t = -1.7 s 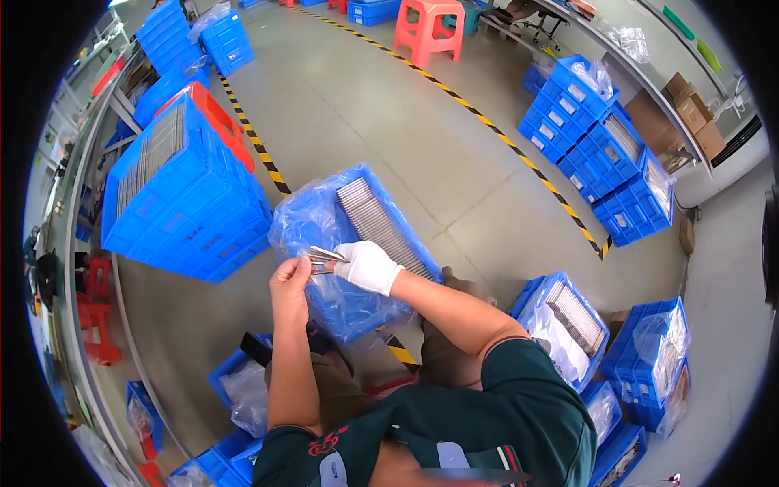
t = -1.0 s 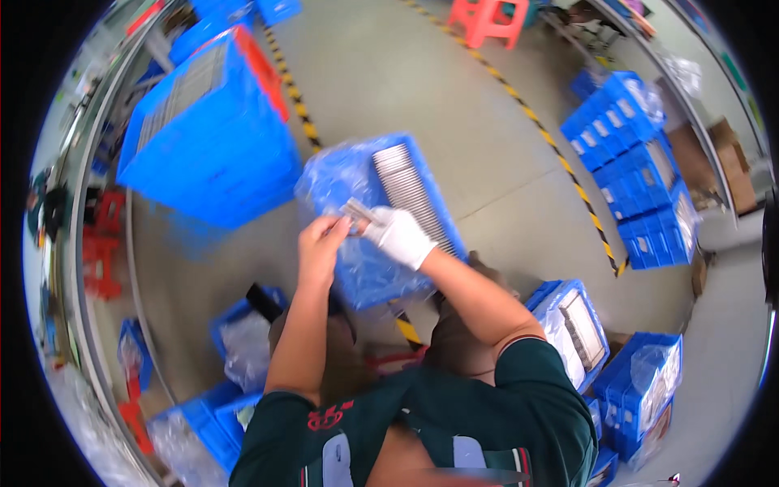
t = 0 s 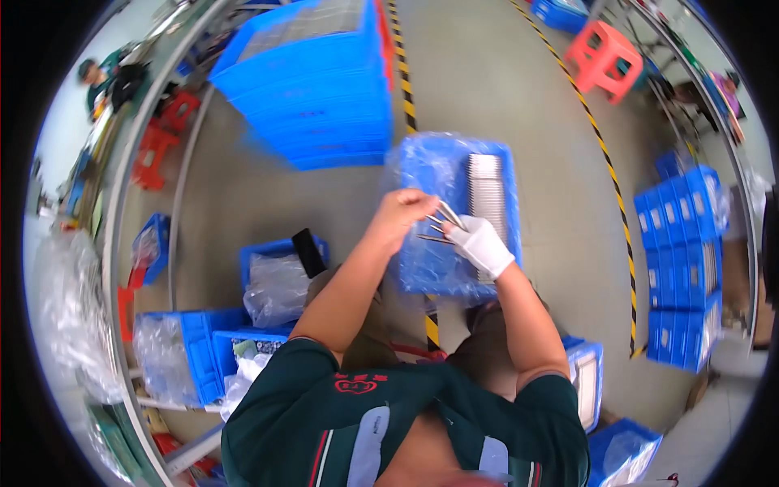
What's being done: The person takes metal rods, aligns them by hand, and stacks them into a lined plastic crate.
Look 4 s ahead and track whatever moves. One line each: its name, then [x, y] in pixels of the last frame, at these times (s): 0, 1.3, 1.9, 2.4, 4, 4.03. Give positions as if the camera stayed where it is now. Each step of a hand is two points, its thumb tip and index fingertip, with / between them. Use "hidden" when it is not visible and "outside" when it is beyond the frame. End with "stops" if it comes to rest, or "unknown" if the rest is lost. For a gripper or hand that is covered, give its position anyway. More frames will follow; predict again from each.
bunch of metal rods: [447, 220] [458, 237] [445, 245] [489, 181] hidden hidden
left hand: [439, 203]/[439, 207] [456, 210]/[455, 214] [396, 163]/[405, 171] [397, 171]/[408, 182] [391, 182]/[400, 190] [403, 182]/[409, 189]
right hand: [448, 228]/[452, 240] [456, 230]/[459, 247] [445, 257]/[447, 257] [484, 187]/[486, 182] [460, 206]/[463, 182] [465, 207]/[469, 182]

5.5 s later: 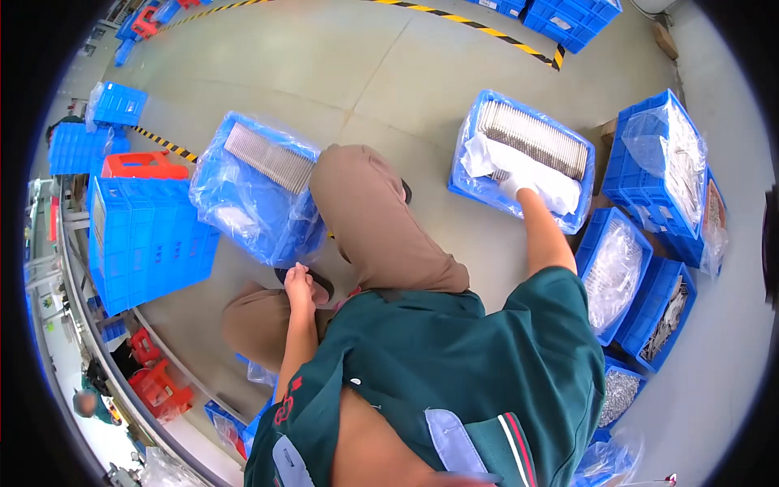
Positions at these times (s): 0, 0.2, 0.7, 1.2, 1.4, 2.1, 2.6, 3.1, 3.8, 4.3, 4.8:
bunch of metal rods: hidden hidden hidden hidden hidden [473, 141] [263, 211] [216, 201] [219, 203] [214, 198] [217, 219]
white cloth: [521, 170] [519, 135] [510, 157] [500, 167] stops
left hand: [297, 262]/[305, 268] [292, 271]/[301, 277] [294, 273]/[303, 280] [312, 277]/[322, 285] [312, 272]/[321, 279] [272, 242]/[285, 242] [242, 200]/[247, 192] [191, 198]/[200, 195] [197, 208]/[205, 202] [206, 214]/[217, 214] [211, 236]/[214, 234]
right hand: [505, 170]/[509, 164] [530, 141]/[537, 129] [517, 170]/[518, 168] [383, 157]/[380, 156] [433, 164]/[430, 165] [467, 135]/[466, 137] [263, 216]/[260, 204] [215, 201]/[224, 204] [223, 200]/[230, 201] [217, 199]/[224, 198] [215, 216]/[214, 213]

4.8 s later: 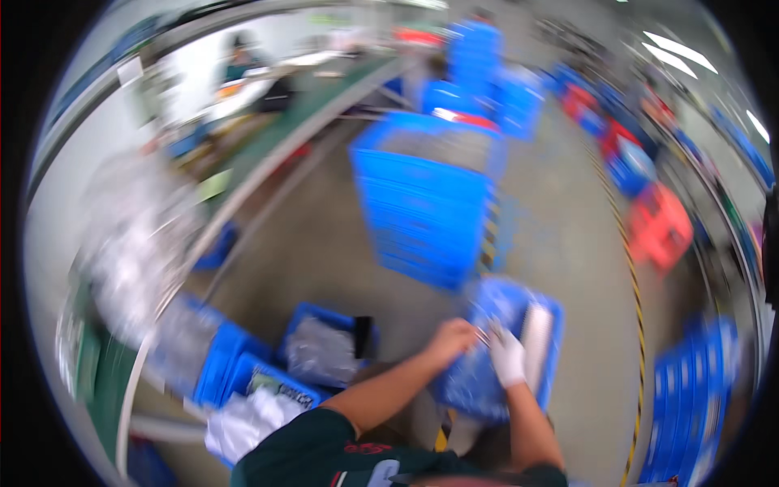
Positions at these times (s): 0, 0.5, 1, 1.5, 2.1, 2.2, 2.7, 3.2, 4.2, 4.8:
bunch of metal rods: [488, 335] [490, 341] [518, 342] [510, 343] [502, 344] [504, 347] [504, 348] [513, 340] [503, 353] [498, 352]
left hand: [472, 330]/[473, 332] [479, 328]/[479, 334] [504, 339]/[503, 343] [499, 335]/[498, 344] [485, 340]/[491, 339] [488, 343]/[493, 342] [490, 346]/[491, 347] [492, 323]/[494, 326] [493, 346]/[491, 351] [491, 337]/[491, 340]
right hand: [491, 333]/[490, 327] [494, 347]/[499, 346] [515, 348]/[518, 349] [510, 347]/[515, 350] [501, 349]/[505, 351] [502, 351]/[507, 353] [502, 352]/[507, 356] [513, 342]/[512, 350] [503, 353]/[503, 366] [499, 351]/[502, 365]

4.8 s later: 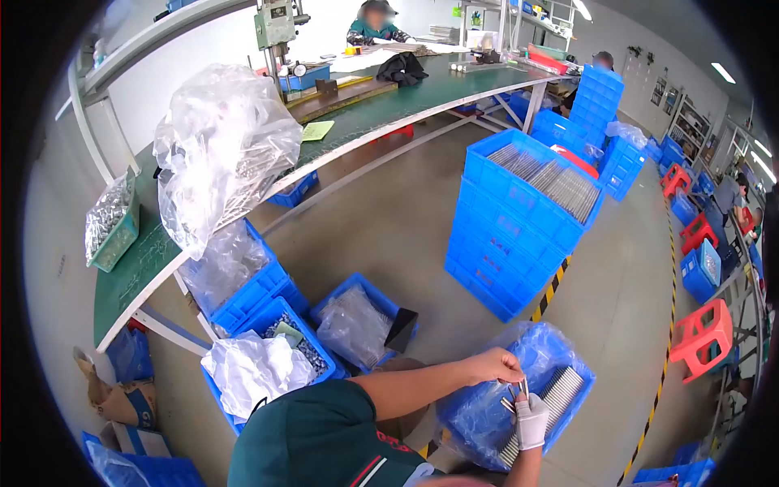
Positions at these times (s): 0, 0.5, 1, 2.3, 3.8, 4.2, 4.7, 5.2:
bunch of metal rods: [520, 394] [523, 405] [508, 410] [513, 402] [517, 389] [517, 404] [530, 396] [530, 393]
left hand: [521, 377]/[519, 380] [516, 392]/[516, 388] [508, 391]/[508, 392] [517, 374]/[518, 376] [516, 379]/[522, 388] [535, 382]/[532, 378] [523, 369]/[518, 377] [520, 379]/[518, 382]
right hand: [521, 393]/[517, 408] [521, 405]/[518, 409] [510, 406]/[509, 417] [517, 401]/[509, 410] [541, 376]/[527, 383] [510, 401]/[503, 404] [526, 400]/[518, 407] [527, 398]/[528, 403]

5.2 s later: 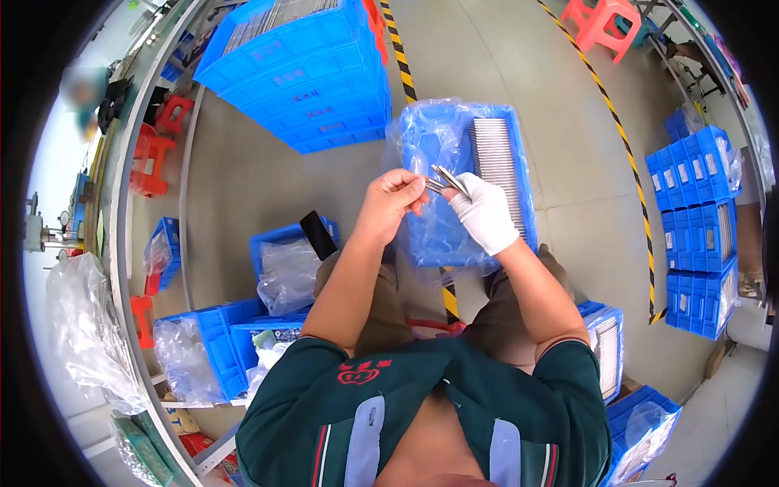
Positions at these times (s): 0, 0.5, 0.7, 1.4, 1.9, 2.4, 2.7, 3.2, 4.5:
bunch of metal rods: [447, 184] [444, 187] [440, 189] [440, 197] [450, 204] [450, 200] [446, 202] [447, 204] [429, 235]
left hand: [421, 181]/[425, 185] [420, 182]/[426, 182] [424, 184]/[428, 183] [417, 184]/[424, 185] [435, 188]/[437, 188] [433, 179]/[434, 180] [435, 181]/[436, 183] [435, 184]/[435, 187] [413, 172]/[421, 177]
right hand: [448, 192]/[456, 193] [444, 194]/[452, 197] [444, 195]/[449, 197] [441, 201]/[444, 212] [449, 203]/[455, 218] [450, 202]/[456, 214] [447, 205]/[455, 216] [447, 204]/[453, 218] [423, 237]/[428, 238]

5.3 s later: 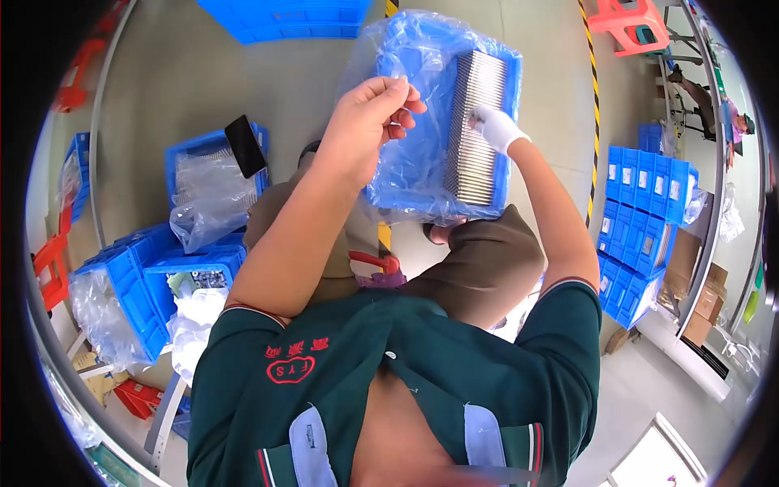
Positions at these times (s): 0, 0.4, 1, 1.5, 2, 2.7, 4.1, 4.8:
bunch of metal rods: [477, 121] [473, 166] [473, 160] [469, 158] hidden hidden hidden hidden
white cloth: hidden hidden hidden hidden hidden hidden [499, 319] [487, 305]
left hand: [402, 82]/[412, 96] [416, 92]/[425, 106] [413, 84]/[421, 99] [413, 84]/[420, 99] [418, 83]/[425, 96] [400, 85]/[406, 97] [378, 82]/[377, 92] [362, 101]/[360, 113]
right hand: [471, 122]/[471, 119] [471, 169]/[473, 164] [482, 157]/[480, 158] [482, 158]/[478, 157] [480, 159]/[481, 160] [438, 169]/[438, 153] [488, 302]/[489, 298] [491, 282]/[493, 279]

